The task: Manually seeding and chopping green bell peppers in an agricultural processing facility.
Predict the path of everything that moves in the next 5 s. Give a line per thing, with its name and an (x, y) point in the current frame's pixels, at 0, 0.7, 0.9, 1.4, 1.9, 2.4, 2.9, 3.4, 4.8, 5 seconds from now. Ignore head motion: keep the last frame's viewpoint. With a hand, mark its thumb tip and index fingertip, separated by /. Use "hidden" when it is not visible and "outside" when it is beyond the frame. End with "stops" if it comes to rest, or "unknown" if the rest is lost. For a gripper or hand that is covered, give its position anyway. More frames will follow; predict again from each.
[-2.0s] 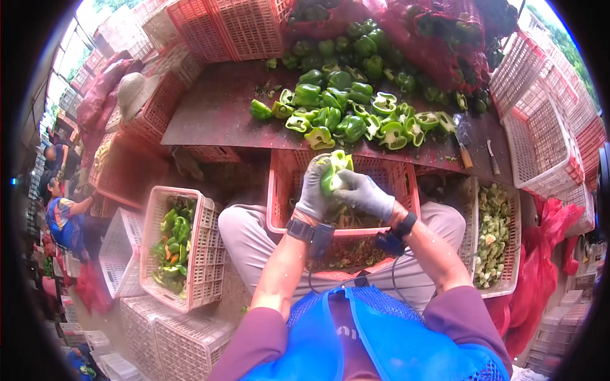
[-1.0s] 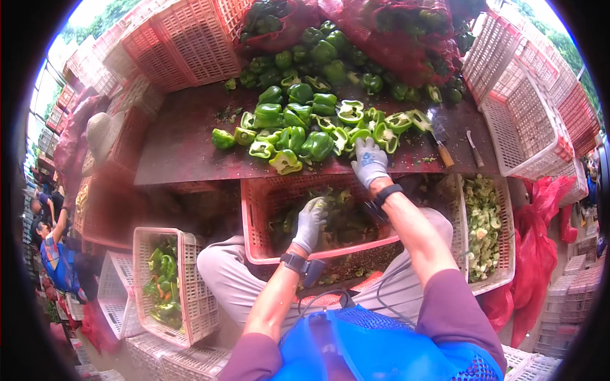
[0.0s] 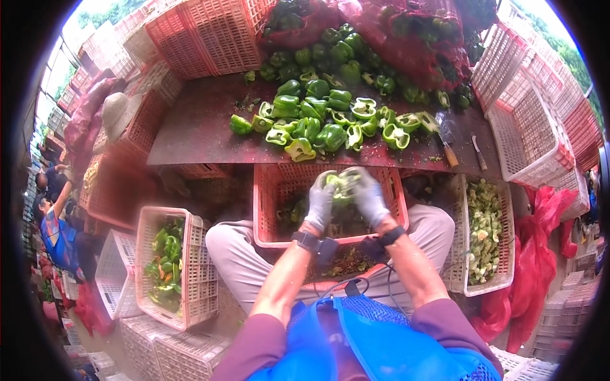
green pepper half: (355, 137) (357, 136) (358, 136) (359, 135) (348, 161) (328, 181) hidden hidden hidden hidden
left hand: (331, 184)/(332, 174) (360, 151)/(355, 134) (358, 146)/(353, 133) (343, 154)/(344, 146) (345, 162)/(343, 153) (326, 186)/(323, 175) (296, 162)/(296, 141) (300, 162)/(299, 157) (305, 180)/(292, 159) (301, 150)/(299, 147)
right hand: (353, 179)/(351, 170) (451, 182)/(453, 170) (393, 166)/(395, 157) (359, 138)/(366, 136) (342, 170)/(358, 156) (335, 194)/(337, 164) (371, 179)/(371, 181) (324, 186)/(324, 184) (459, 196)/(466, 184) (419, 183)/(423, 161)

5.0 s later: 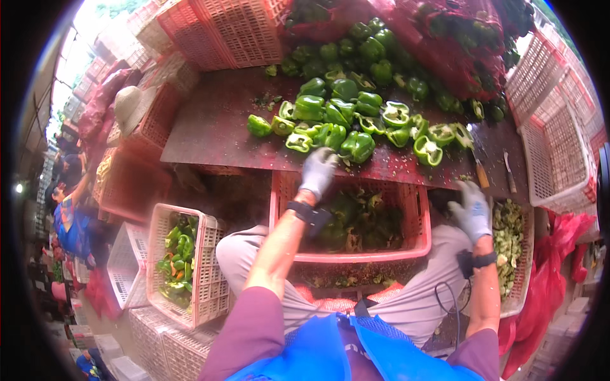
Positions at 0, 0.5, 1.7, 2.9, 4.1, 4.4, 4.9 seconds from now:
split green bell pepper: (357, 147) (368, 151) (362, 184) (397, 151) (405, 140) (371, 177) (362, 198)
green pepper half: hidden hidden (327, 204) (324, 230) hidden hidden hidden
left hand: (334, 156)/(331, 152) (346, 174)/(343, 166) (313, 190)/(331, 185) (318, 218)/(328, 212) (364, 197)/(367, 191) (347, 182)/(358, 180) (368, 200)/(362, 186)
right hand: (454, 207)/(462, 183) (371, 150)/(377, 141) (363, 180)/(359, 166) (329, 239)/(326, 228) (377, 158)/(391, 148) (366, 182)/(368, 176) (371, 217)/(369, 211)

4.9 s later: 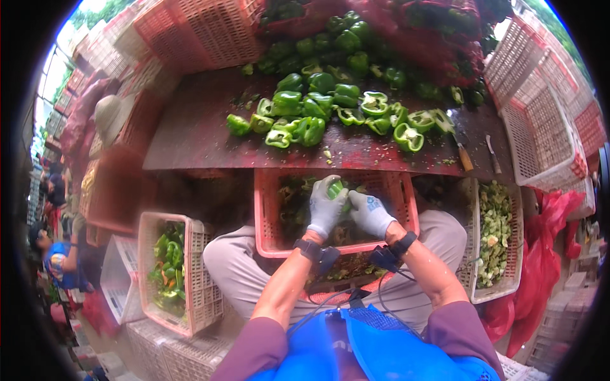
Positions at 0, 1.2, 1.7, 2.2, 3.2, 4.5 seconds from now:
green pepper half: (409, 137) (394, 153) (347, 202) hidden hidden hidden
green pepper half: (421, 120) (421, 120) (421, 120) (421, 120) (363, 147) hidden
left hand: (343, 192)/(335, 179) (357, 204)/(356, 197) (343, 202)/(346, 192) (342, 209)/(341, 200) (351, 176)/(340, 163) (353, 222)/(349, 207)
right hand: (348, 209)/(346, 203) (395, 158)/(400, 148) (350, 192)/(341, 181) (454, 160)/(457, 149) (375, 146)/(384, 129) (446, 147)/(447, 134)

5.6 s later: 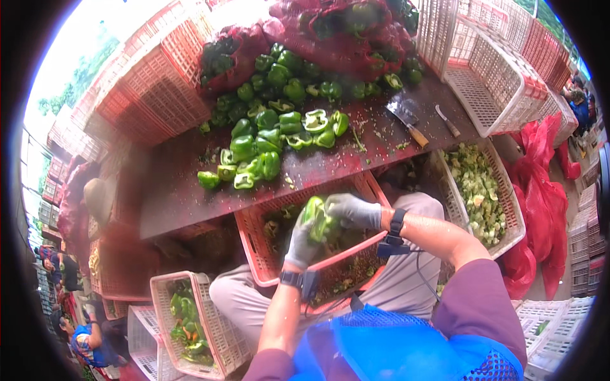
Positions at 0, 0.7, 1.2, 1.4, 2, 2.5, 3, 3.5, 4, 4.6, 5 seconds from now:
green pepper piece: (339, 123) (339, 123) (346, 118) (354, 124) (310, 205) hidden hidden hidden hidden hidden hidden
green pepper piece: (325, 138) (325, 138) (325, 138) (325, 138) (325, 138) (325, 138) (329, 136) (307, 169) hidden hidden hidden
green pepper half with white core: (315, 120) (315, 120) (315, 120) (315, 120) (315, 120) (315, 120) (315, 120) (315, 120) (316, 122) (324, 118) (336, 122)
left hand: (311, 222)/(315, 205) (327, 230)/(311, 216) (339, 232)/(336, 226) (331, 228)/(331, 224) (315, 204)/(311, 198) (320, 230)/(308, 220) (336, 150)/(326, 142) (309, 172)/(312, 169) (330, 218)/(318, 204) (327, 221)/(326, 215) (319, 217)/(321, 212)
right hand: (327, 213)/(326, 215) (429, 168)/(432, 157) (346, 131)/(345, 124) (355, 138)/(354, 132) (327, 227)/(327, 221) (367, 144)/(362, 141) (477, 172)/(473, 160) (411, 163)/(405, 152) (328, 124)/(325, 115) (315, 134)/(320, 120) (335, 138)/(336, 125)

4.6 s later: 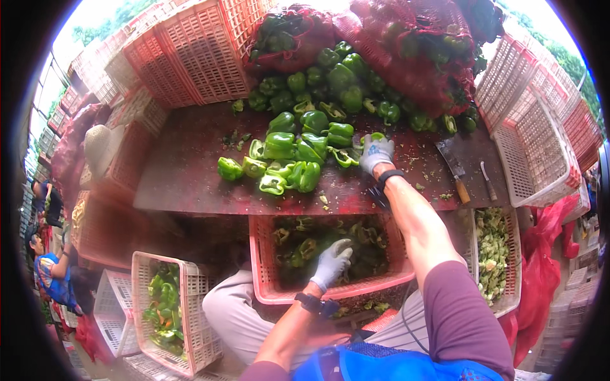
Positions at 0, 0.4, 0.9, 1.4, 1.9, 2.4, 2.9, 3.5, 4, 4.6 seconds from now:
green pepper half with white core: (374, 140) (385, 149) (339, 236) (343, 235) (374, 246) hidden hidden hidden hidden hidden
green pepper piece: (344, 156) (344, 156) (344, 156) (344, 156) (344, 156) (339, 167) (328, 245) hidden hidden hidden
split green bell pepper: (305, 176) (305, 176) (305, 176) (305, 176) (305, 176) (305, 176) (305, 176) (305, 176) (315, 173) (337, 215)
left hand: (348, 252)/(347, 243) (342, 246)/(343, 240) (327, 231)/(343, 226) (330, 233)/(330, 223) (350, 244)/(344, 237) (325, 238)/(335, 236) (320, 230)/(325, 219) (338, 237)/(334, 229) (320, 188)/(310, 163) (337, 221)/(329, 203)
right hand: (360, 154)/(368, 141) (379, 165)/(384, 152) (347, 255)/(338, 243) (355, 215)/(351, 213) (438, 208)/(442, 194) (348, 180)/(344, 176) (329, 244)/(327, 235) (373, 223)/(371, 222) (476, 227)/(478, 215) (339, 223)/(343, 201)

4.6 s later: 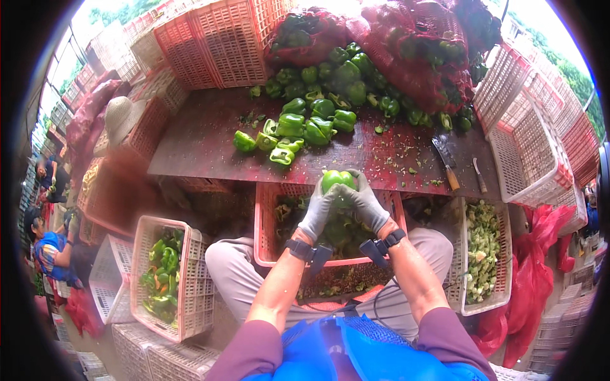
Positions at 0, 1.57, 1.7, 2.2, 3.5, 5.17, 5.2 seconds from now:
split green bell pepper: (337, 182) (338, 205) (339, 213) (333, 216) hidden hidden hidden
green pepper half: (282, 156) (282, 156) (282, 156) (282, 156) (282, 156) (310, 162) (308, 163)
left hand: (337, 186)/(332, 174) (329, 195)/(344, 197) (331, 201)/(343, 205) (320, 204)/(329, 200) (313, 185)/(297, 163) (316, 187)/(317, 177) (317, 186)/(317, 176)
right hand: (339, 188)/(344, 173) (347, 219)/(336, 204) (345, 222)/(336, 208) (337, 200)/(332, 188) (466, 207)/(471, 192) (314, 161)/(318, 161) (314, 158)/(319, 159)

